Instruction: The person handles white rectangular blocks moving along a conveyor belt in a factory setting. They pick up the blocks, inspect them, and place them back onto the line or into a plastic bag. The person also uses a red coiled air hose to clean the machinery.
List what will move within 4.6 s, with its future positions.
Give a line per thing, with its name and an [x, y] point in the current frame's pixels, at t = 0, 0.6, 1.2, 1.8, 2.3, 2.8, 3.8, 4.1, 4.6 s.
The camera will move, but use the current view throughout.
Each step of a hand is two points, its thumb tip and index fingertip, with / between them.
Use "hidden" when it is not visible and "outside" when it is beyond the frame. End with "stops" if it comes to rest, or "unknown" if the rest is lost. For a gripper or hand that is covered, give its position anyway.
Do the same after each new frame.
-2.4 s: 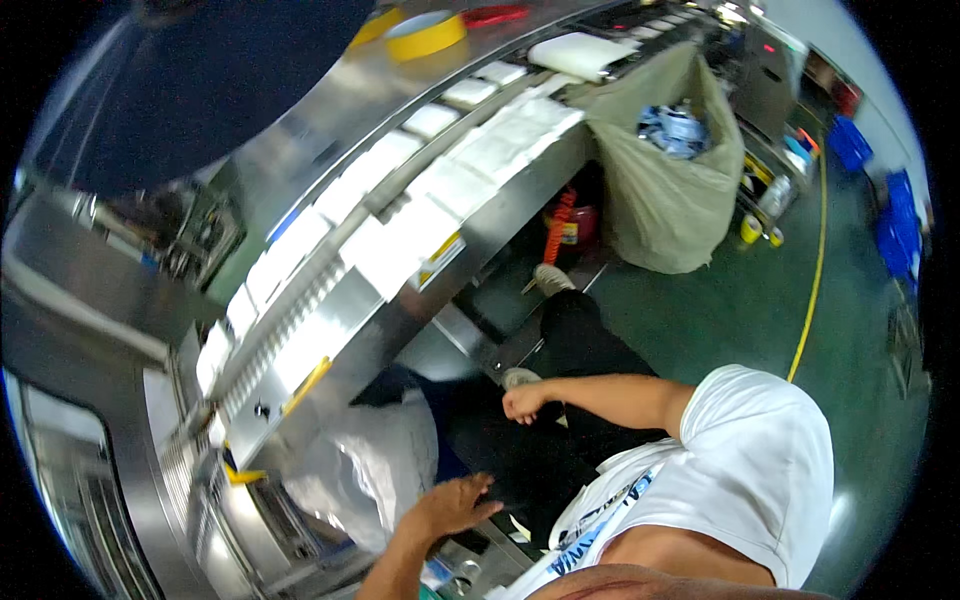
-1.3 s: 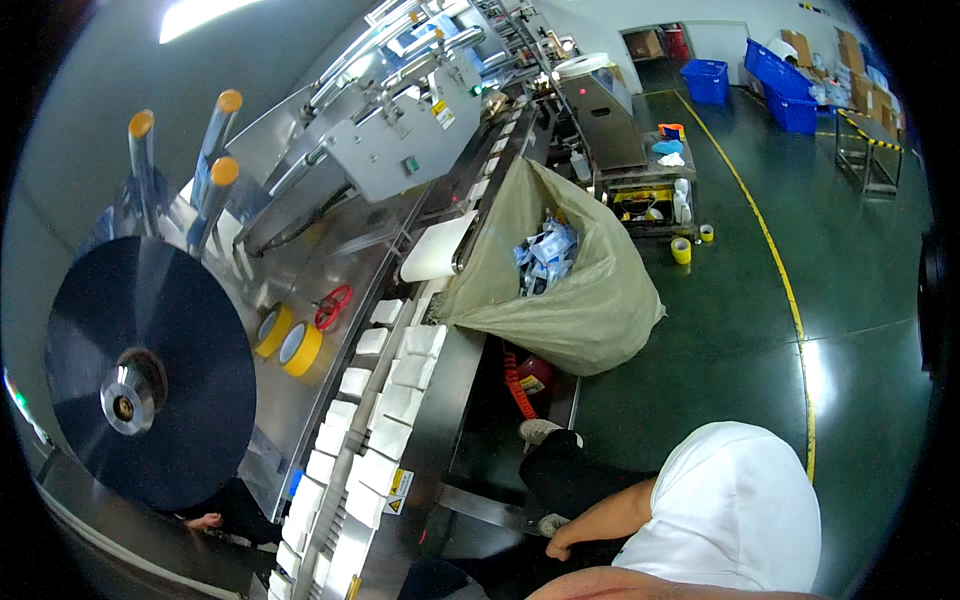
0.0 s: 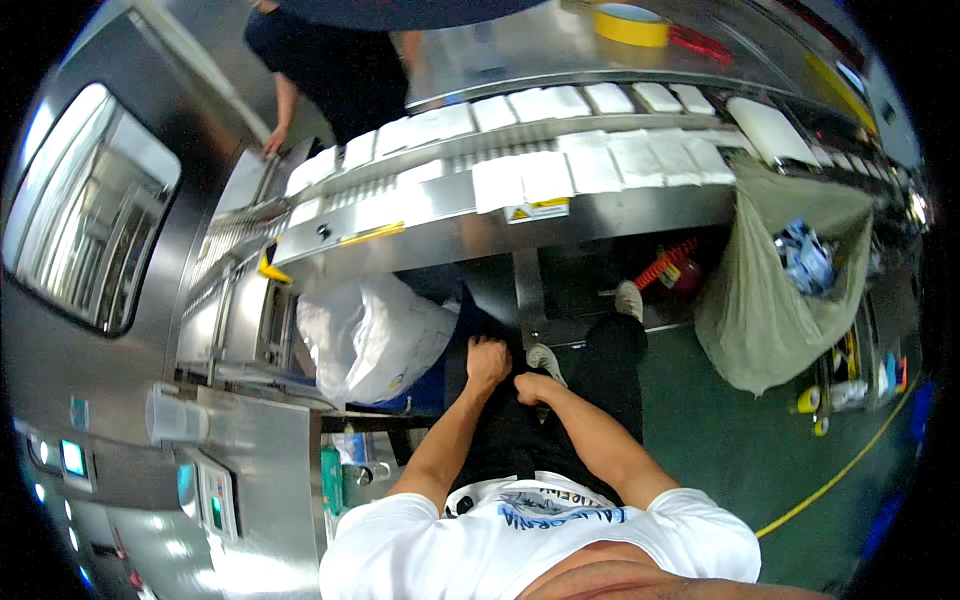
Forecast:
right hand: [525, 398]/[531, 398] [521, 403]/[526, 398] [516, 389]/[520, 385] [522, 388]/[524, 384] [538, 390]/[545, 389] [539, 392]/[547, 391] [511, 361]/[507, 345] [511, 372]/[508, 356] [507, 384]/[509, 350]

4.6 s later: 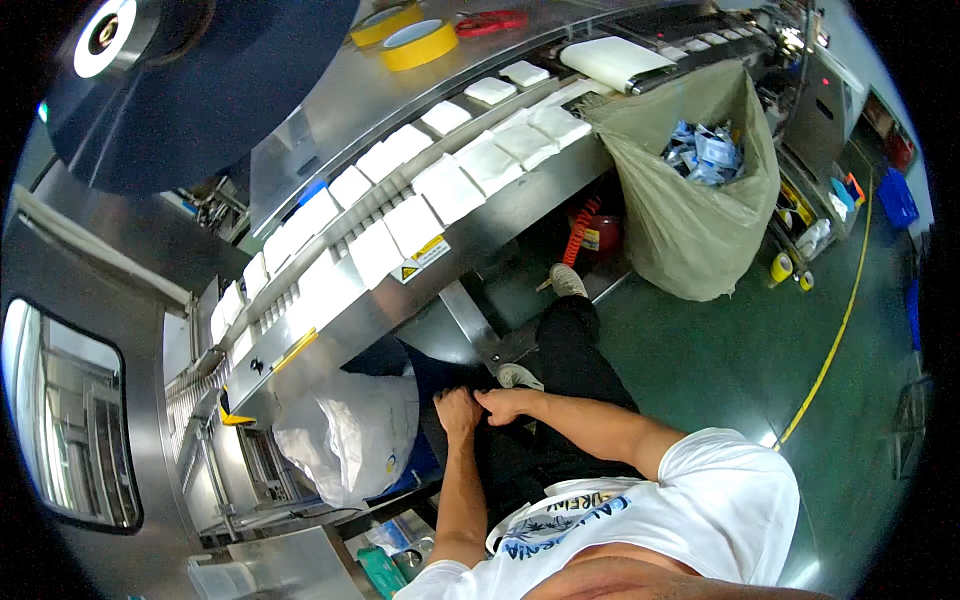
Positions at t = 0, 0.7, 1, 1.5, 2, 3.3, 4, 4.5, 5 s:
right hand: [490, 421]/[478, 389] [492, 415]/[478, 385] [490, 412]/[479, 387] [485, 411]/[478, 391] [485, 412]/[478, 390] [487, 415]/[475, 389] [488, 414]/[478, 395] [501, 407]/[487, 379] [421, 305]/[372, 252]

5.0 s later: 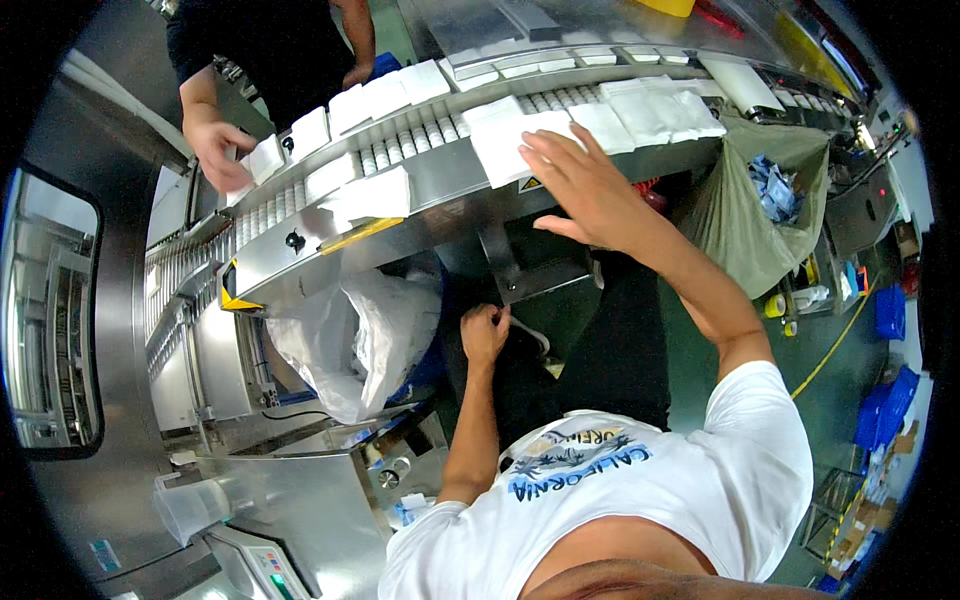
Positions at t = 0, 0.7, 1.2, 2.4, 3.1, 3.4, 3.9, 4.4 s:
white folded wipe block: [372, 196] [362, 201] [387, 240] [539, 305] [533, 300] [538, 304] [549, 314] [555, 314]
left hand: [508, 309]/[496, 318] [504, 305]/[493, 318] [418, 299]/[455, 284] [535, 320]/[516, 294] [544, 328]/[515, 279] [572, 343]/[526, 280] [534, 329]/[501, 282] [544, 322]/[517, 286]
right hand: [546, 224]/[526, 150] [380, 241]/[338, 210] [411, 255]/[383, 245] [568, 301]/[561, 275] [553, 285]/[572, 256] [565, 297]/[561, 285] [574, 304]/[574, 287] [582, 298]/[580, 286]

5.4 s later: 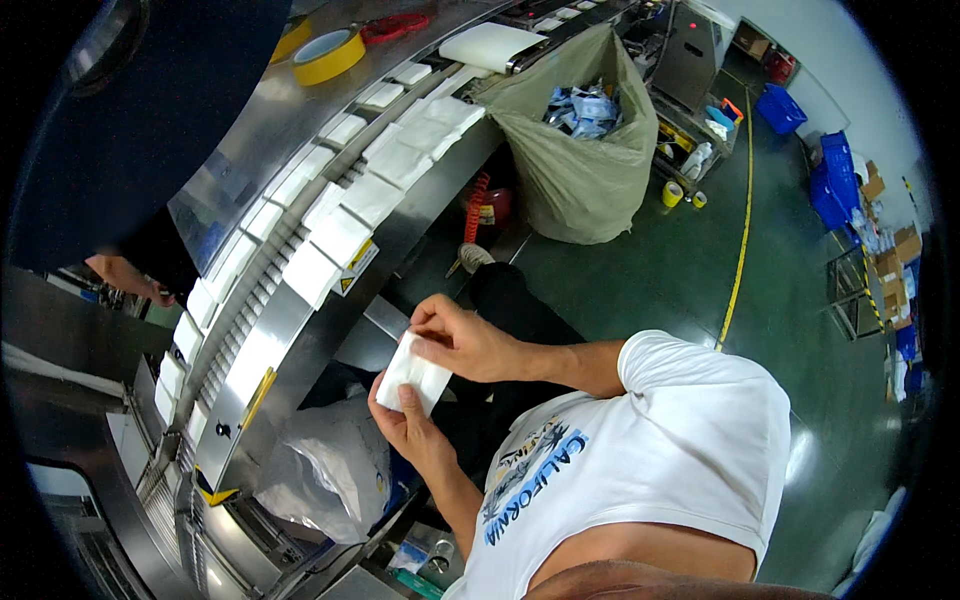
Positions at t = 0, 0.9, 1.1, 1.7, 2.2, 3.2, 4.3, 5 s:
white folded wipe block: [414, 375] [412, 370] [411, 371] [410, 373] [392, 369] [234, 261] hidden hidden
white folded wipe block: hidden hidden hidden hidden hidden hidden [250, 359] [337, 422]
left hand: [400, 385]/[389, 373] [393, 380]/[386, 371] [380, 379]/[383, 367] [406, 384]/[398, 374] [385, 381]/[378, 371] [423, 412]/[406, 414] [351, 435]/[347, 417] [335, 436]/[319, 428]
right hand: [418, 347]/[415, 319] [403, 336]/[407, 330] [398, 331]/[406, 339] [404, 343]/[408, 343] [394, 361]/[386, 347] [244, 283]/[248, 278] [238, 356]/[240, 322] [274, 359]/[280, 332]

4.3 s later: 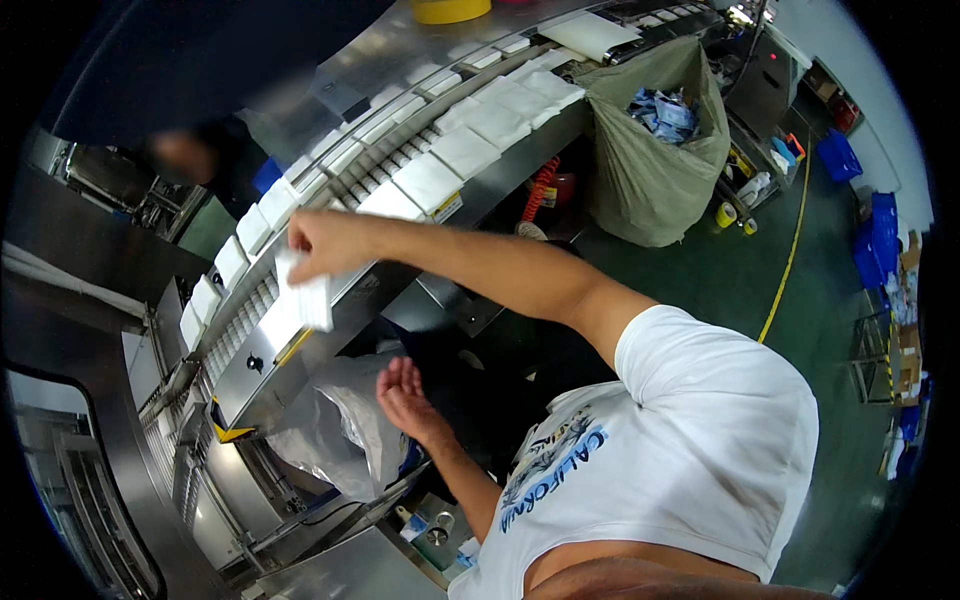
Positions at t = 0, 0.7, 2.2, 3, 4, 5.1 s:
white folded wipe block: [305, 291] [383, 373] [407, 373] [341, 268] hidden hidden
left hand: [392, 389]/[389, 370] [379, 386]/[361, 376] [403, 384]/[375, 378] [467, 376]/[413, 391] stops
right hand: [294, 286]/[300, 251] [332, 296]/[341, 269] [409, 359]/[398, 344] [337, 262]/[340, 255] [401, 326]/[390, 312] [547, 254]/[557, 235]

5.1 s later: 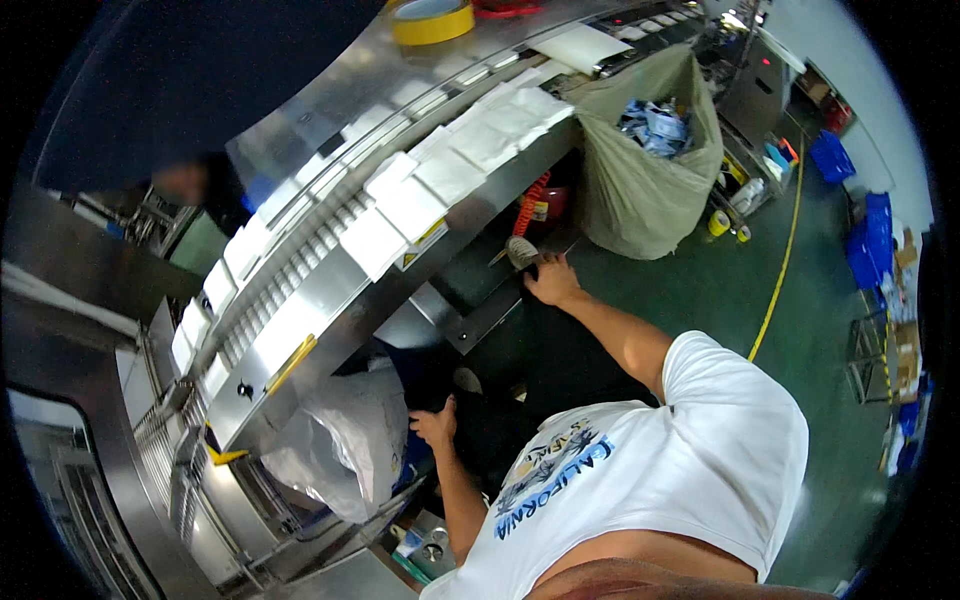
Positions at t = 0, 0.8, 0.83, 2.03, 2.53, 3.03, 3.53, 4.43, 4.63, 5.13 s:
left hand: [454, 398]/[405, 415] [456, 395]/[412, 411] [453, 392]/[412, 404] [444, 398]/[413, 404] [446, 406]/[401, 421] [468, 437]/[432, 426] [466, 484]/[449, 463] [482, 507]/[464, 481] [486, 507]/[467, 479] [488, 501]/[471, 478]
right hand: [528, 278]/[538, 258] [523, 270]/[535, 252] [523, 268]/[536, 250] [516, 291]/[524, 275] [504, 291]/[515, 281] [504, 295]/[512, 286] [510, 287]/[518, 285] [513, 281]/[522, 277] stops

